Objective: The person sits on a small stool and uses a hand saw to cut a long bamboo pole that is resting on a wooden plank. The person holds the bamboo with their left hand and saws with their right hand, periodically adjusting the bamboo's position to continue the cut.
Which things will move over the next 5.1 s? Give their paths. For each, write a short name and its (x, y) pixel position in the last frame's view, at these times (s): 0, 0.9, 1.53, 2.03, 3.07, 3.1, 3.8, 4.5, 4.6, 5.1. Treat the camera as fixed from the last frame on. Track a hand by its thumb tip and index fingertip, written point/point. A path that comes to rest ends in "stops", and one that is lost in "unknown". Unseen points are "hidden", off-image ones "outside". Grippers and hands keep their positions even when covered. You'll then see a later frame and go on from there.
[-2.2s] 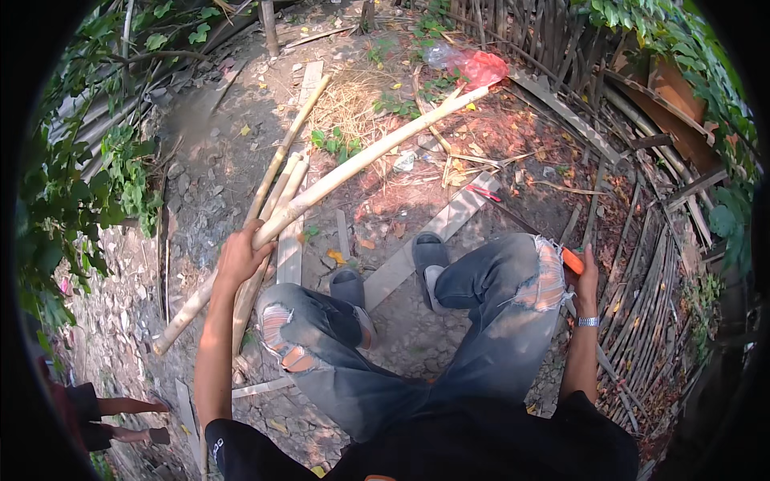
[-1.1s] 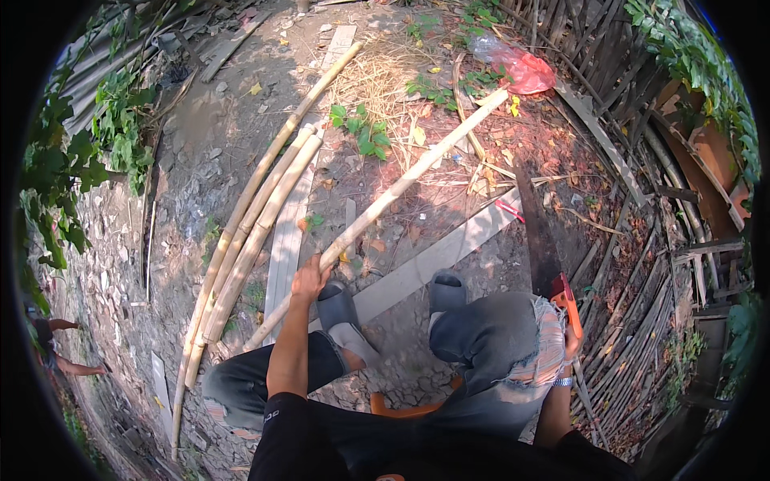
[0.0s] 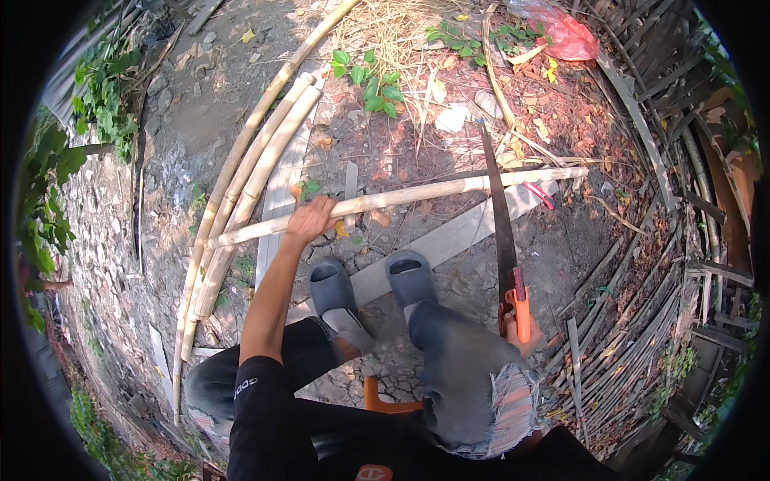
long bamboo pole: (391, 198) (364, 166) (374, 164) (371, 166) (350, 176) (355, 174) (366, 168) (367, 164) (363, 163) (359, 170)
hand saw with orange handle: (507, 247) (440, 202) (417, 218) (413, 217) (407, 216) (411, 215) (420, 208) (417, 202) (411, 204) (404, 208)
left hand: (336, 220)/(332, 202) (363, 186)/(350, 155) (377, 167)/(369, 162) (378, 164)/(372, 163) (380, 164)/(369, 162) (380, 164)/(368, 162) (386, 169)/(366, 166) (385, 161)/(363, 169) (378, 160)/(359, 167) (370, 165)/(353, 173)
right hand: (508, 314)/(510, 310) (458, 258)/(458, 250) (430, 262)/(436, 268) (426, 263)/(433, 270) (428, 268)/(430, 264) (428, 269)/(431, 266) (443, 261)/(446, 260) (437, 262)/(442, 266) (431, 260)/(439, 265) (425, 262)/(430, 265)

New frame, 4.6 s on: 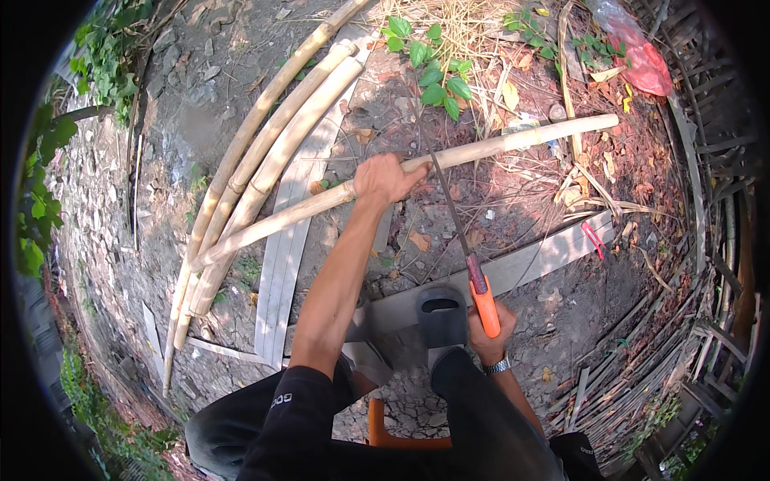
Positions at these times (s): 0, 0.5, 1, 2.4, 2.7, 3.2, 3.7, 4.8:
hand saw with orange handle: (461, 234) (450, 237) (450, 239) (461, 249) (455, 214) (440, 179) (446, 188) (444, 171)
left hand: (428, 170)/(400, 170) (415, 172)/(391, 175) (415, 171)/(378, 180) (410, 155)/(391, 175) (407, 155)/(391, 175) stops
right hand: (473, 308)/(480, 315) (464, 307)/(468, 311) (465, 307)/(470, 312) (475, 320)/(476, 320) (471, 281)/(472, 283) (460, 253)/(463, 255) (461, 258)/(463, 259) (469, 239)/(467, 238)

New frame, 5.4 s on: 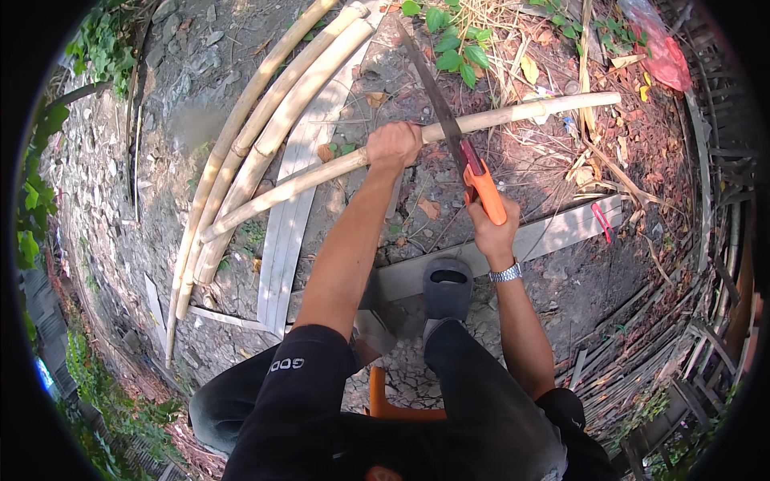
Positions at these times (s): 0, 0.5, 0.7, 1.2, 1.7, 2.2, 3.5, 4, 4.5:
long bamboo pole: (421, 136) (422, 135) (415, 137) (419, 150) (408, 127) (403, 131) (397, 123) (396, 128) (398, 131)
hand saw with orange handle: (454, 135) (455, 144) (463, 202) (468, 200) (483, 216) (459, 193) (445, 240) (463, 237) (461, 228)
left hand: (414, 123)/(402, 139) (413, 122)/(400, 137) (405, 120)/(394, 136) (412, 136)/(400, 154) (401, 129)/(378, 131) (383, 140)/(380, 138) (382, 140)/(378, 134) stops
right hand: (472, 212)/(472, 212) (469, 216)/(473, 220) (474, 271)/(475, 268) (488, 268)/(489, 265) (490, 302)/(493, 299) (472, 272)/(474, 268) (458, 318)/(460, 319) (475, 309)/(474, 300) (469, 297)/(468, 290)

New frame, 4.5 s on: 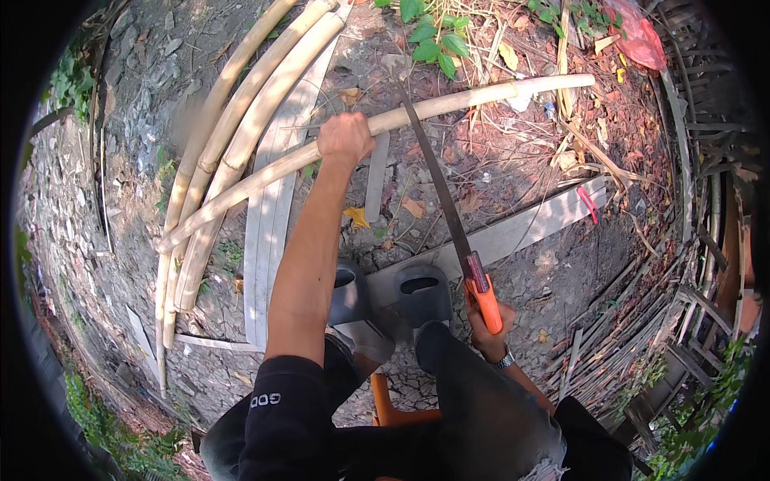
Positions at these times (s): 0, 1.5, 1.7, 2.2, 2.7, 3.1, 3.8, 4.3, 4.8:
long bamboo pole: (378, 124) (386, 117) (379, 120) (380, 118) (386, 113) (384, 116) (395, 124) (394, 122) (386, 125)
hand saw with orange handle: (454, 222) (428, 122) (451, 232) (461, 242) (463, 233) (453, 212) (432, 152) (447, 169) (454, 216)
right hand: (468, 292)/(467, 285) (452, 217)/(451, 208) (463, 304)/(465, 303) (477, 317)/(479, 315) (477, 316)/(479, 287) (473, 296)/(471, 286) (453, 220)/(455, 221) (466, 248)/(467, 246) (472, 295)/(473, 293)

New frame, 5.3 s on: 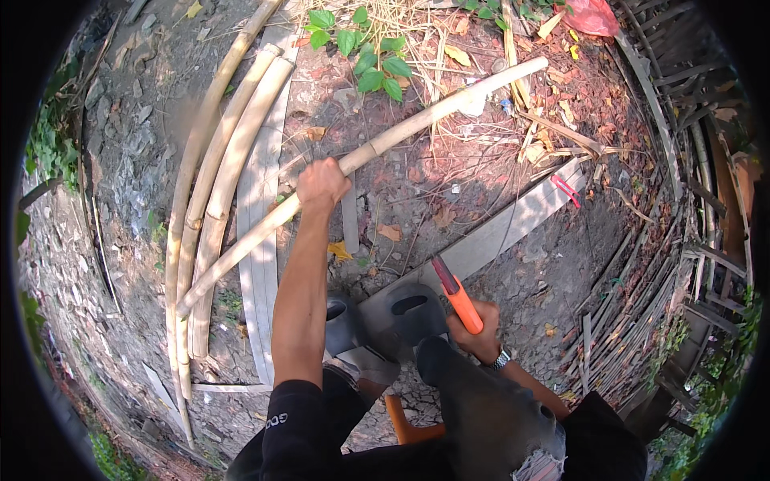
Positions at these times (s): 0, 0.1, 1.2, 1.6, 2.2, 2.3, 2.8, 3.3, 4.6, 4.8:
long bamboo pole: (354, 160) (357, 157) (357, 152) (355, 154) (349, 159) (323, 174) stops
hand saw with orange handle: (425, 237) (412, 208) (463, 235) (529, 194) (471, 206) (476, 207) (469, 204) (456, 179) (486, 99) (523, 115)
small orange plastic stool: (421, 433) (421, 433) (421, 433) (421, 433) (421, 433) (421, 433) (421, 433) (424, 432) (437, 448) (435, 440)
left hand: (335, 177)/(330, 173) (339, 177)/(333, 173) (338, 168)/(333, 165) (347, 170)/(333, 165) (315, 198)/(300, 178) (293, 212)/(278, 192) (412, 388)/(396, 380) (439, 419)/(432, 417) (459, 438)/(451, 434) (444, 430)/(439, 424)
right hand: (449, 297)/(450, 296) (439, 275)/(442, 275) (506, 301)/(501, 290) (573, 300)/(574, 290) (507, 291)/(505, 280) (508, 290)/(506, 271) (498, 287)/(499, 285) (492, 279)/(495, 281) (556, 206)/(552, 207) (578, 207)/(578, 213)

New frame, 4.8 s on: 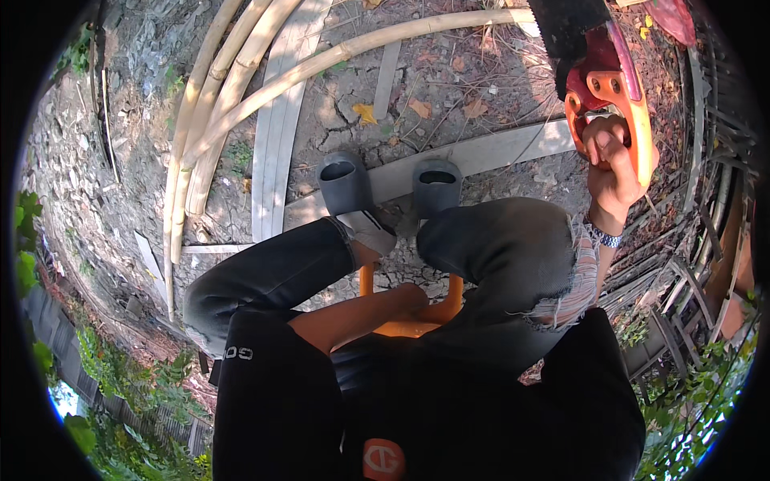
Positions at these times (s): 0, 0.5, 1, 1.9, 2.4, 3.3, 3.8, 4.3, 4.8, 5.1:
long bamboo pole: (367, 42) (367, 42) (367, 42) (397, 35) (399, 32) (398, 34) (404, 34) outside (367, 8) (367, 8)
hand saw with orange handle: (586, 48) (671, 183) (642, 200) (464, 89) (451, 90) (464, 141) (467, 152) (465, 121) (478, 110) (478, 117)
thick short bamboo pole: (250, 57) (250, 57) (250, 57) (250, 57) (250, 57) (250, 57) (250, 57) (250, 57) (237, 79) (293, 76)
small orange plastic stool: (409, 327) (416, 307) (396, 303) stops
left hand: (418, 319)/(413, 313) (413, 303)/(410, 285) (395, 161)/(391, 146) (395, 53)/(377, 30) (385, 47)/(370, 41) (378, 53)/(367, 49) (384, 54)/(375, 46) (349, 21)/outside (249, 96)/(214, 88) (300, 114)/(281, 104)
right hand: (609, 139)/(607, 145) (647, 240)/(647, 239) (615, 274)/(610, 267) (474, 158)/(472, 149) (460, 159)/(460, 159) (472, 208)/(473, 208) (474, 220)/(477, 222) (484, 207)/(489, 209) (490, 192)/(496, 193) (493, 194)/(497, 196)

